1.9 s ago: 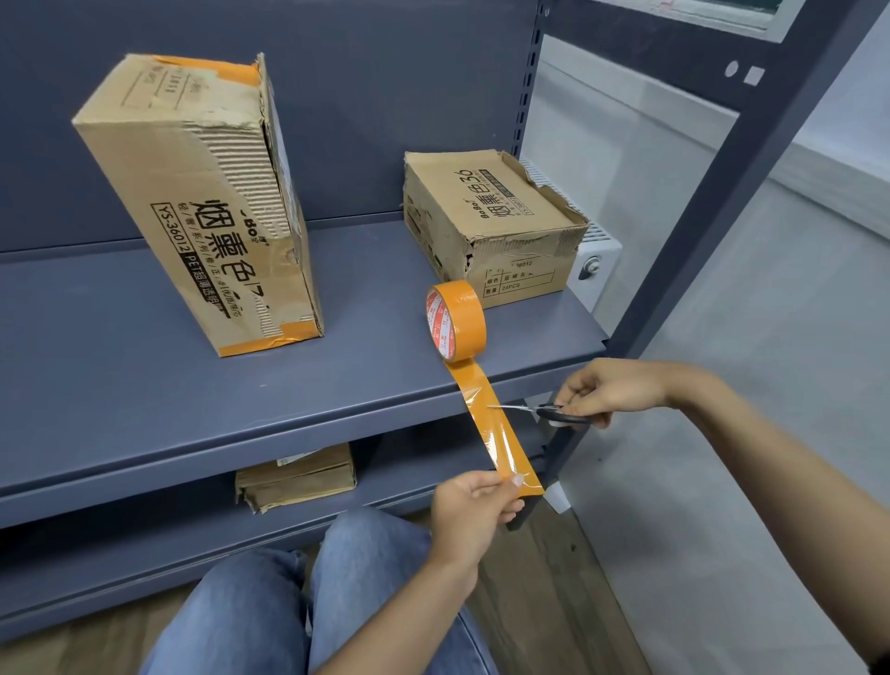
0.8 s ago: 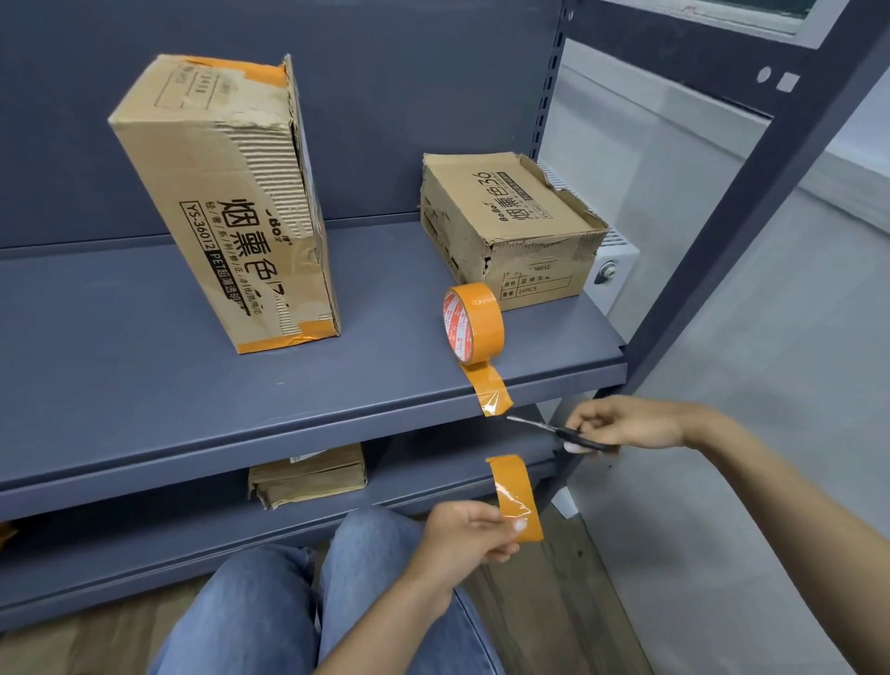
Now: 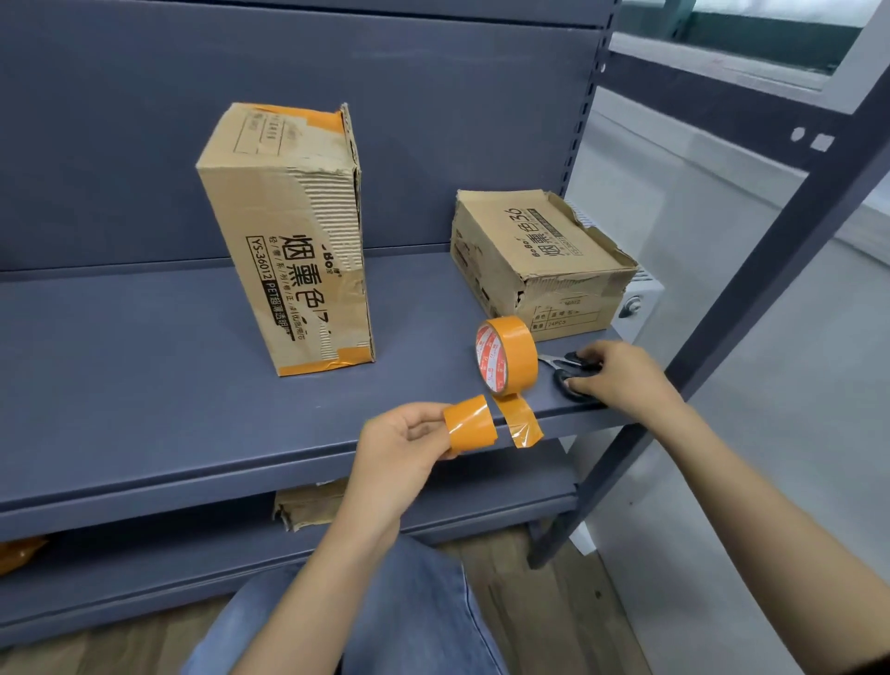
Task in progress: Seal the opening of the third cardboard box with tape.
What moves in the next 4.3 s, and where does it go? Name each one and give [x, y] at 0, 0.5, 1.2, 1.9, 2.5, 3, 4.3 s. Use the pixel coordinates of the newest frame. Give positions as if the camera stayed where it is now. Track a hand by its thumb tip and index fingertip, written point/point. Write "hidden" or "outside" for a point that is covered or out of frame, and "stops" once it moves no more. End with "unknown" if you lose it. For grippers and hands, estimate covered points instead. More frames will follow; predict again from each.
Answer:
black-handled scissors: [570, 370] [541, 355] stops
cut strip of orange tape: [470, 425] [413, 336] [336, 296] [330, 176] [339, 182] [341, 187] [333, 202]
left hand: [459, 427]/[468, 412] [404, 342]/[414, 332] [338, 292]/[338, 284] [334, 191]/[330, 200] [334, 178]/[332, 187] [340, 186]/[335, 197] [337, 206]/[329, 206]
right hand: [566, 379]/[579, 353] [447, 356]/[442, 331] [344, 281]/[345, 274] [315, 126]/[323, 137] [321, 146]/[325, 150] [320, 151]/[312, 146] [319, 181]/[310, 157]

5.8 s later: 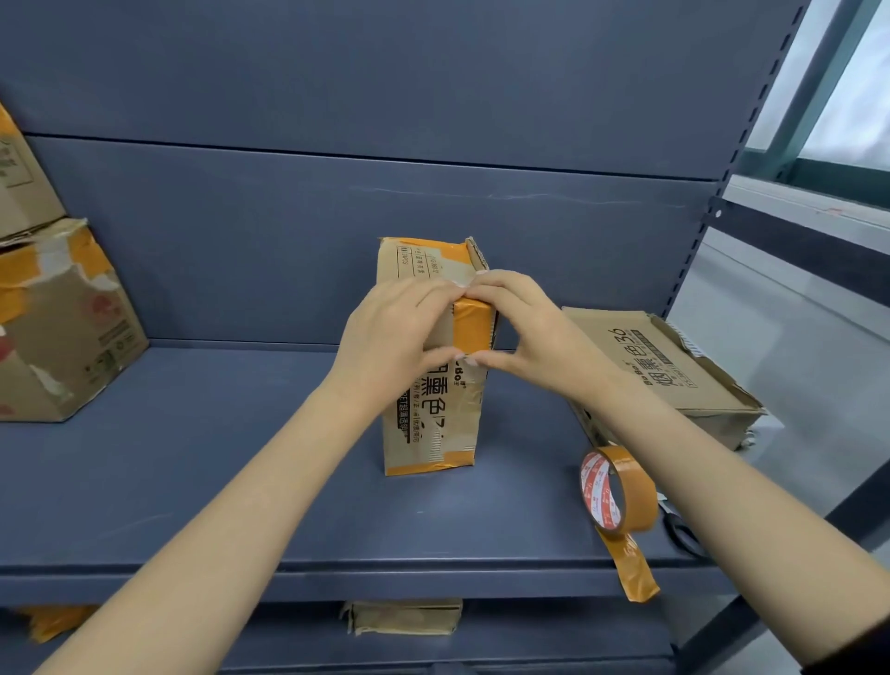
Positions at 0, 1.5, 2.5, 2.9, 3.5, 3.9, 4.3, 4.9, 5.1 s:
cardboard box with shipping label and orange tape: [434, 359] [434, 359] [434, 359] [434, 359] [400, 357] [373, 346] [398, 373] [405, 403] [401, 400]
cut strip of orange tape: [473, 324] [472, 327] [468, 324] [471, 325] [414, 309] [370, 309] [327, 362] [331, 428] [331, 426]
left hand: [459, 356]/[454, 291] [460, 293]/[455, 298] [465, 303]/[453, 293] [456, 300]/[456, 297] [399, 313]/[391, 273] [347, 317]/[340, 281] [309, 378]/[295, 352] [346, 430]/[296, 384] [349, 422]/[314, 378]
right hand: [463, 360]/[462, 289] [482, 309]/[476, 302] [474, 309]/[468, 293] [481, 316]/[477, 279] [451, 434]/[474, 421] [449, 421]/[468, 404] [484, 401]/[507, 365] [493, 420]/[522, 383] [487, 411]/[500, 377]

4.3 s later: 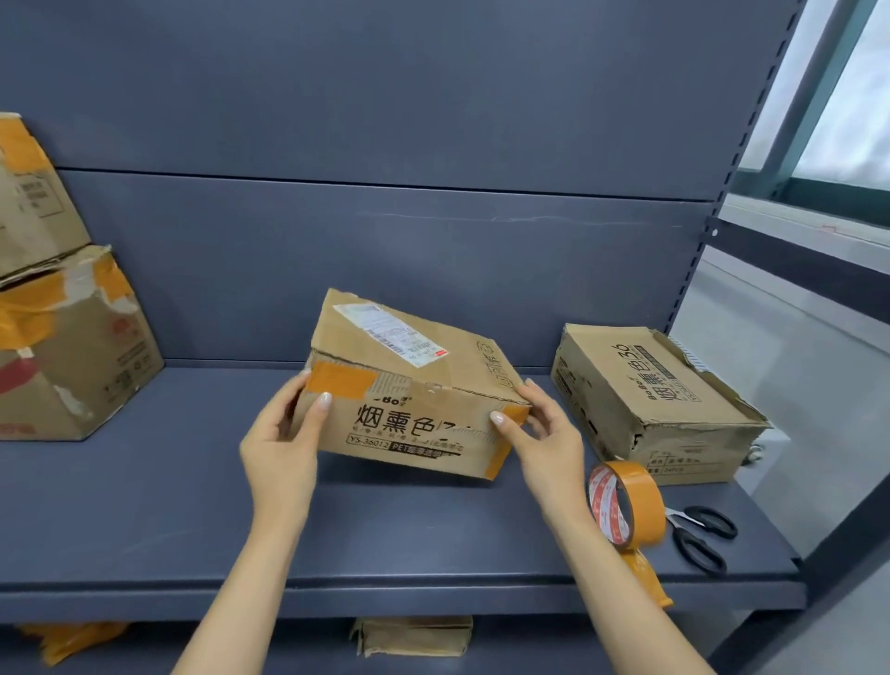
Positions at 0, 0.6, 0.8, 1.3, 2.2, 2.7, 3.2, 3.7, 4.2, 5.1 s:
cardboard box with shipping label and orange tape: [413, 390] [423, 419] [421, 416] [418, 410] [111, 409] outside outside outside outside outside
cut strip of orange tape: [341, 380] [344, 444] [343, 442] [347, 438] outside outside outside outside outside outside
left hand: [324, 395]/[310, 370] [358, 445]/[309, 401] [361, 438]/[327, 395] [354, 436]/[325, 395] [0, 437]/outside outside outside outside outside outside
right hand: [493, 416]/[514, 381] [501, 435]/[528, 398] [495, 426]/[507, 393] [483, 413]/[492, 387] [223, 404]/[241, 379] [29, 451]/[72, 394] outside outside outside outside

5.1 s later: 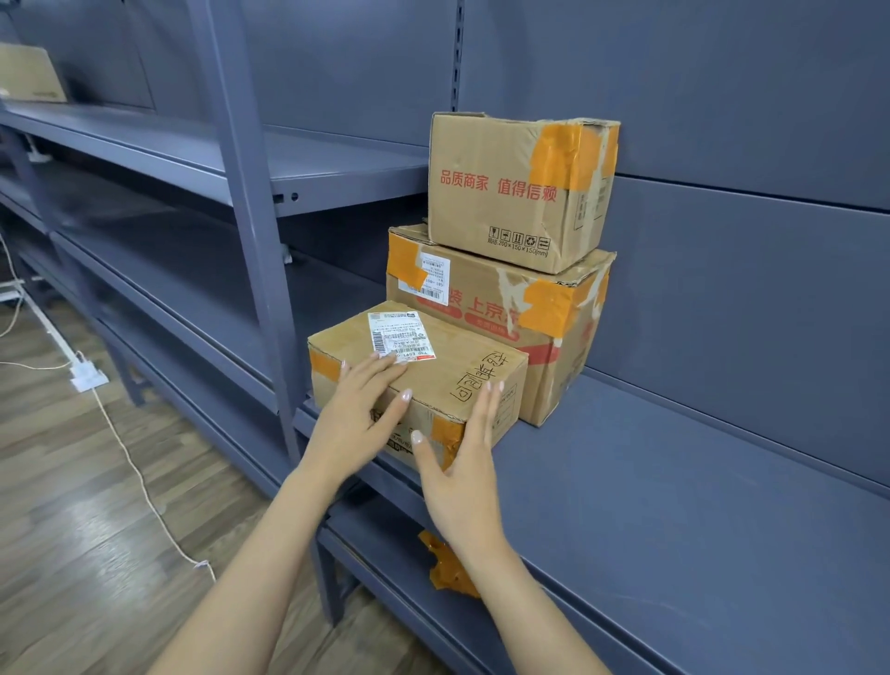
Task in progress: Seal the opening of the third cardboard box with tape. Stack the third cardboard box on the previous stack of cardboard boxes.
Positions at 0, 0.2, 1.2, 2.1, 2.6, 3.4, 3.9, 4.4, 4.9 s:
cardboard box with shipping label and orange tape: [414, 376] [416, 374] [483, 397] stops
left hand: [405, 392]/[403, 359] [405, 391]/[403, 362] [856, 478]/[828, 426] outside outside unknown
right hand: [415, 429]/[491, 375] [416, 433]/[485, 376] outside unknown

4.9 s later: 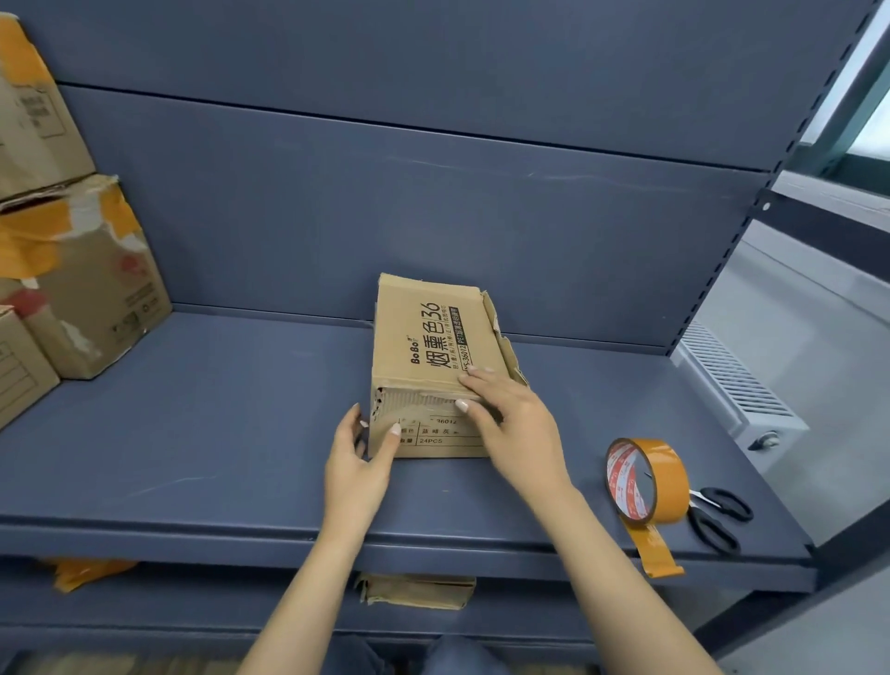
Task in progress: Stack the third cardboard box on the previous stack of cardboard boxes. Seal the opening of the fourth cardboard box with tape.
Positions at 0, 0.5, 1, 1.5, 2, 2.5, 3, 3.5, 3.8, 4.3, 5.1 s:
torn cardboard box printed BoBo 36: [438, 365] [445, 349] [447, 356] [445, 344] stops
roll of orange tape: [647, 482] [647, 482] [647, 482] [647, 482] [647, 482] [648, 481] [646, 483] [650, 494] [687, 481] [588, 416] [614, 441]
left hand: [399, 426]/[363, 401] [412, 379]/[403, 350] [413, 361]/[402, 323] [412, 346]/[399, 310] [507, 413]/[503, 391] [687, 508]/[668, 488] [677, 518]/[668, 523] [681, 476]/[686, 483] [717, 474]/[722, 484] [614, 442]/[611, 436] [631, 501]/[611, 482]
right hand: [462, 400]/[461, 374] [491, 407]/[493, 378] [476, 381]/[506, 325] [481, 364]/[497, 316] [630, 474]/[629, 460] [666, 543]/[671, 608] [664, 567]/[651, 579] [663, 570]/[651, 578] [697, 561]/[685, 574] [765, 617]/[745, 628] outside

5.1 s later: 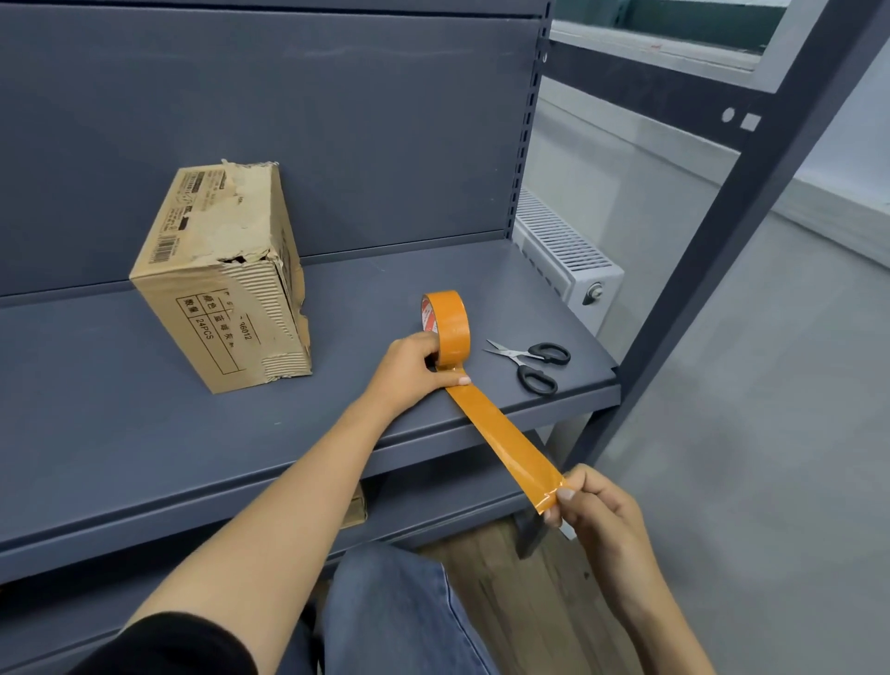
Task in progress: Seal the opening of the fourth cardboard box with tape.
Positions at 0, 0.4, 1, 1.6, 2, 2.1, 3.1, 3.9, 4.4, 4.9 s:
black-handled scissors: [531, 362] [531, 362] [531, 362] [531, 362] [531, 362] [532, 363] [553, 453] [544, 469] [565, 375] [526, 349]
cut strip of orange tape: hidden hidden hidden hidden hidden hidden hidden [514, 522] [494, 519] [419, 418]
left hand: [467, 376]/[451, 365] [459, 372]/[441, 344] [521, 527]/[518, 527] [513, 512]/[512, 514] [517, 516]/[525, 526] [513, 513]/[520, 527] [521, 528]/[517, 530] [524, 567]/[520, 571] [490, 523]/[486, 527] [414, 420]/[417, 429]
right hand: [553, 491]/[555, 517] [545, 524]/[539, 551] [535, 534]/[522, 550] [555, 556]/[558, 536] [551, 362]/[556, 340] [534, 365]/[545, 337] [546, 467]/[564, 469] [563, 473]/[563, 481] [562, 386]/[563, 370] [536, 357]/[546, 345]

